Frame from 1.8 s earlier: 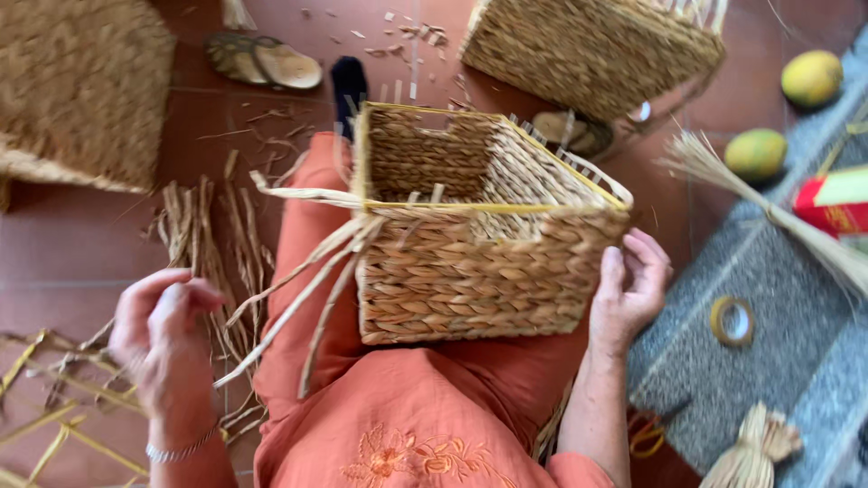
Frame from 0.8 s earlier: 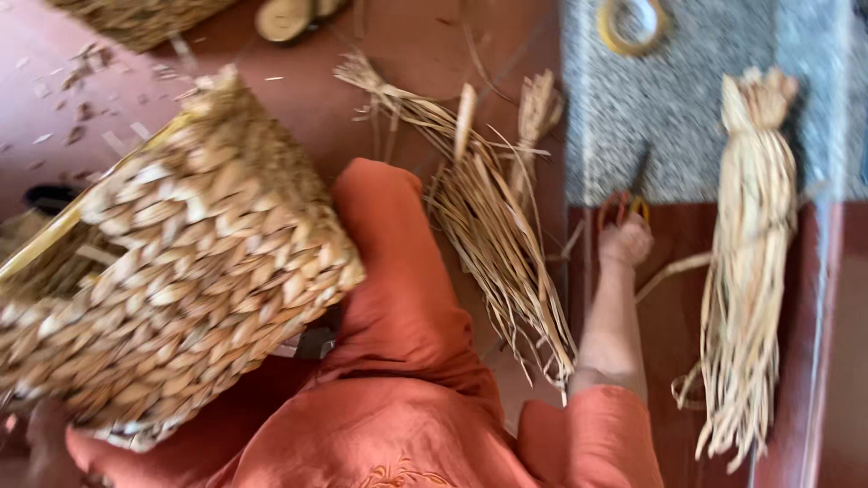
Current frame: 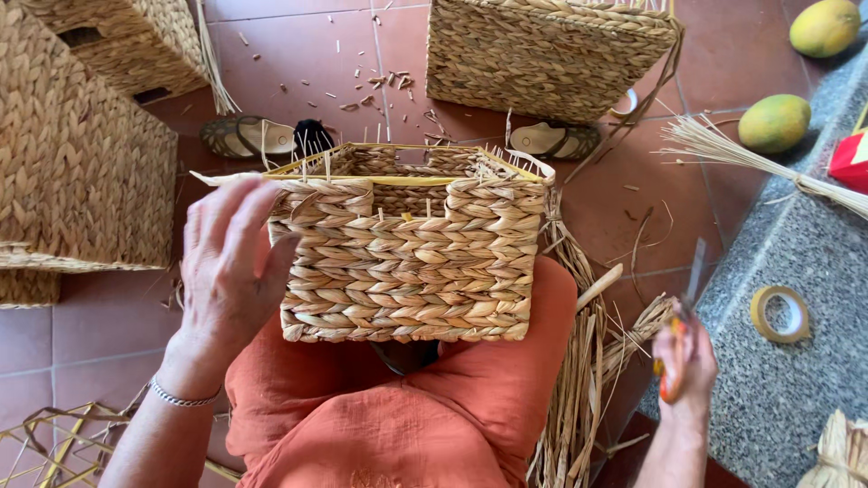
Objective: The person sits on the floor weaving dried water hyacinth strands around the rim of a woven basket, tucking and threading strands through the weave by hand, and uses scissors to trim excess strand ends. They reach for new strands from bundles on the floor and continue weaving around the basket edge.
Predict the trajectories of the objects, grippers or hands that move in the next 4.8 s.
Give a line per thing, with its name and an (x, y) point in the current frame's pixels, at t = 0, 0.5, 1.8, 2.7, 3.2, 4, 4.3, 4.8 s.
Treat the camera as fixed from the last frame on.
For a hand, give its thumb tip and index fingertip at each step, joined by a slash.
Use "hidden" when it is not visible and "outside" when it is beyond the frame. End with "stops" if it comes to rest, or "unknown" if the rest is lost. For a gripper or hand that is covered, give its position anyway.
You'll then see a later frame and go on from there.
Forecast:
orange-handled scissors: (681, 323) (593, 255) (559, 240) (547, 242) (593, 205) (530, 168) (538, 169) (558, 178)
left hand: (294, 239)/(275, 191) (495, 173)/(507, 158) (497, 176)/(496, 171) (508, 170)/(506, 172) (482, 194)/(502, 173) (459, 213)/(488, 172) (481, 188)/(486, 179) (480, 185)/(486, 185)
right hand: (685, 323)/(678, 305) (568, 282)/(601, 232) (556, 275)/(573, 217) (528, 268)/(554, 212) (555, 220)/(590, 184) (503, 190)/(533, 153) (511, 188)/(536, 157) (528, 192)/(546, 158)

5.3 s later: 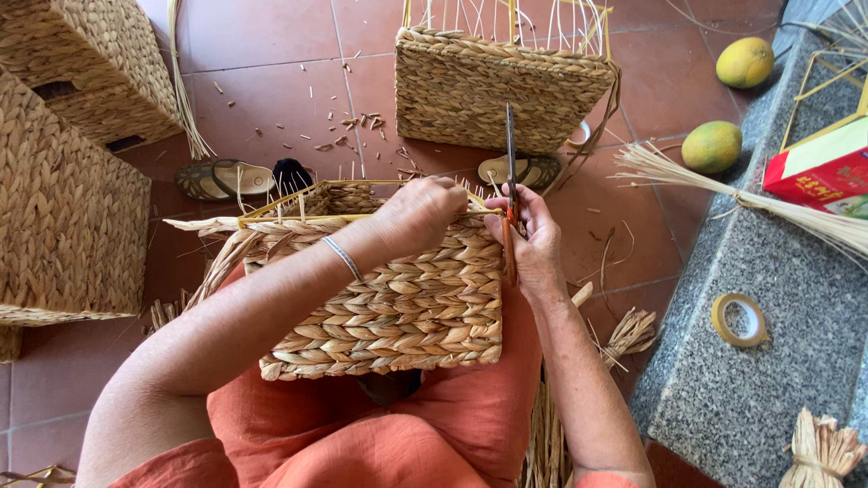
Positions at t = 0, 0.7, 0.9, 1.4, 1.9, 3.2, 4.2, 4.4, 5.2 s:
orange-handled scissors: (511, 203) (491, 200) (494, 198) (505, 207) (518, 261) (501, 265) (485, 297) stops
left hand: (446, 219)/(458, 205) (454, 211)/(477, 203) (460, 207)/(464, 205) (422, 199)/(430, 180) (391, 262)/(406, 232) (334, 310)/(339, 291) (386, 290)/(397, 246) (386, 298)/(399, 249) (351, 296)/(355, 250)
right hand: (488, 218)/(505, 188) (471, 218)/(501, 183) (475, 214)/(500, 184) (474, 220)/(507, 189) (491, 281)/(524, 235) (478, 302)/(498, 242) (485, 329)/(476, 277) stops

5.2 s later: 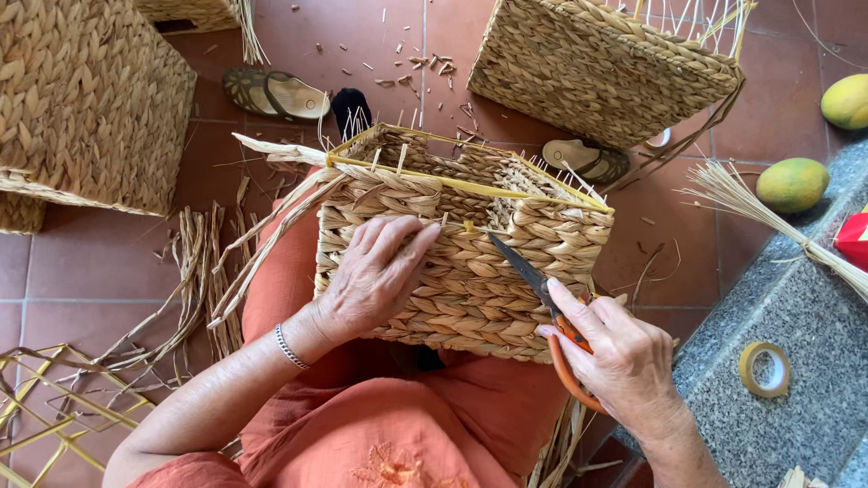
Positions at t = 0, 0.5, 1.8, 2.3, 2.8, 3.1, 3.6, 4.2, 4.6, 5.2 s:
woven basket with yellow wire rim: (457, 252) (460, 247) (460, 246) (459, 249) (457, 253) (452, 247) (451, 239) (441, 243) stops
orange-handled scissors: (552, 305) (517, 297) (527, 303) (542, 309) (527, 270) (494, 242) (476, 227) (490, 237) (507, 211) (492, 204)
left hand: (413, 266)/(435, 222) (411, 257)/(437, 212) (438, 260)/(453, 219) (440, 265)/(455, 220) (363, 238)/(349, 206) (372, 202)/(362, 193) (385, 197)/(373, 196) (351, 255)/(355, 246) (342, 273)/(344, 261) (351, 271)/(354, 261)
right hand: (546, 335)/(553, 282) (516, 326)/(511, 273) (522, 331)/(526, 278) (528, 336)/(539, 281) (504, 308)/(535, 241) (482, 270)/(491, 212) (470, 257)/(473, 198) (470, 267)/(484, 204) (487, 248)/(502, 178) (472, 241)/(486, 176)

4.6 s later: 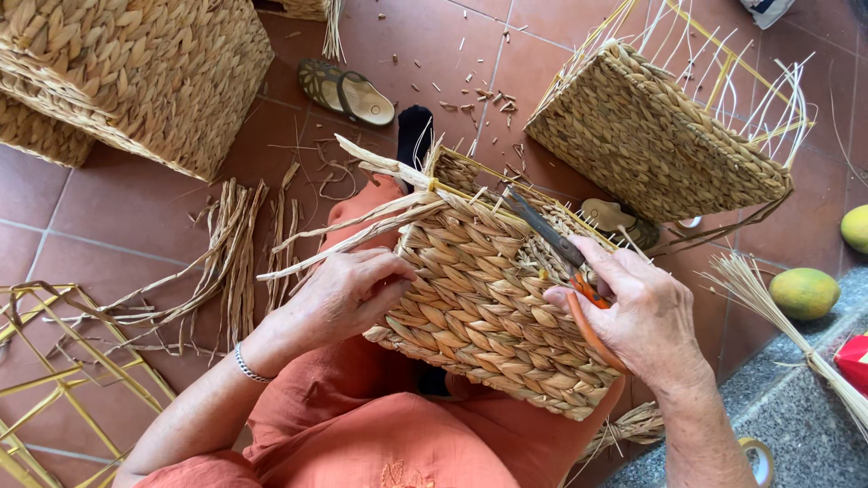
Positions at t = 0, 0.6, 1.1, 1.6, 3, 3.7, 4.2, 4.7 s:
orange-handled scissors: (576, 268) (563, 258) (559, 262) (571, 246) (536, 222) (571, 200) (547, 206) (545, 211)
left hand: (402, 289)/(407, 277) (409, 288)/(413, 279) (411, 288)/(413, 277) (414, 288)/(416, 276) (413, 291)/(413, 280) (421, 305)/(423, 291) (470, 248)/(501, 205) (467, 266)/(496, 225)
right hand: (548, 298)/(578, 237) (536, 289)/(563, 230) (538, 285)/(562, 228) (547, 294)/(554, 215) (521, 285)/(519, 188) (534, 228)/(562, 175) (528, 226)/(547, 183) (525, 229)/(542, 184)

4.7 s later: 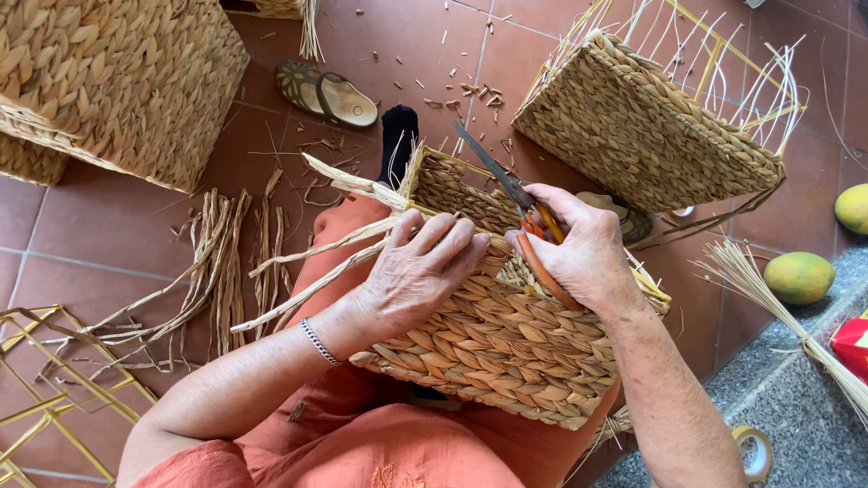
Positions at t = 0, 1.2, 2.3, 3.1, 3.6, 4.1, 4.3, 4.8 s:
woven basket with yellow wire rim: (499, 298) (508, 297) (502, 296) (483, 293) (426, 250) (427, 251) (476, 289) (504, 299)
orange-handled scissors: (532, 217) (536, 215) (525, 226) (811, 404) outside outside outside outside
left hand: (453, 277)/(481, 235) (425, 263)/(460, 226) (393, 201)/(389, 196) (372, 232)/(367, 204) (355, 202)/(356, 186) (329, 204)/(329, 189) (361, 216)/(365, 189) (384, 232)/(388, 222)
right hand: (512, 237)/(527, 189) (514, 237)/(528, 190) (527, 239)/(550, 196) (689, 364)/(730, 344) outside outside outside (510, 295)/(506, 268)

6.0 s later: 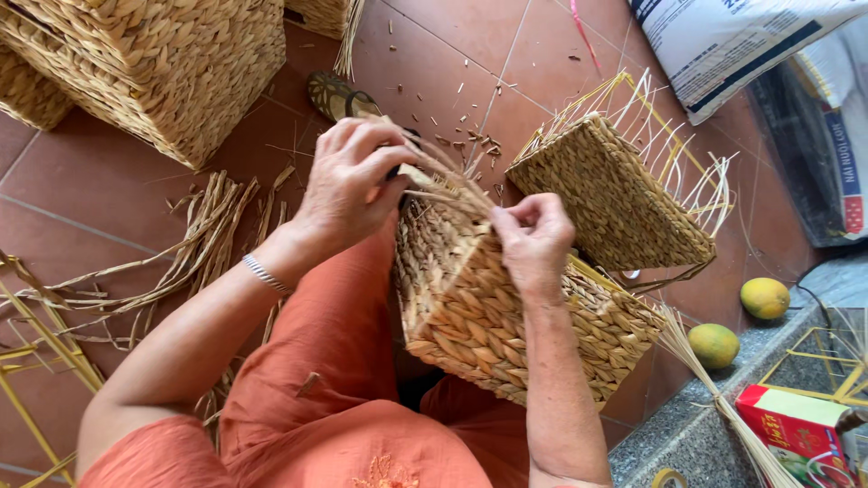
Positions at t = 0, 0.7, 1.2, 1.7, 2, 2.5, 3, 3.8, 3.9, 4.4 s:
woven basket with yellow wire rim: (515, 298) (520, 265) (478, 276) (456, 282) (464, 278) (459, 278) (463, 279) (460, 276) (460, 276) (468, 277)
left hand: (400, 180)/(405, 164) (404, 185)/(383, 152) (397, 234)/(374, 188) (403, 256)/(412, 222) (519, 311)/(530, 305) (570, 348)/(584, 326) (532, 319)/(570, 308) (528, 361)/(561, 360) (529, 370)/(558, 370) (558, 318)/(570, 296)
right hand: (502, 206)/(520, 207) (723, 303)/(754, 308) (617, 342)/(620, 329) (582, 340)/(589, 328) (580, 336)/(587, 332) (579, 334)/(584, 332) (575, 339)/(580, 332) (573, 319)/(575, 317) (575, 321)/(578, 317) (572, 329)/(579, 319)

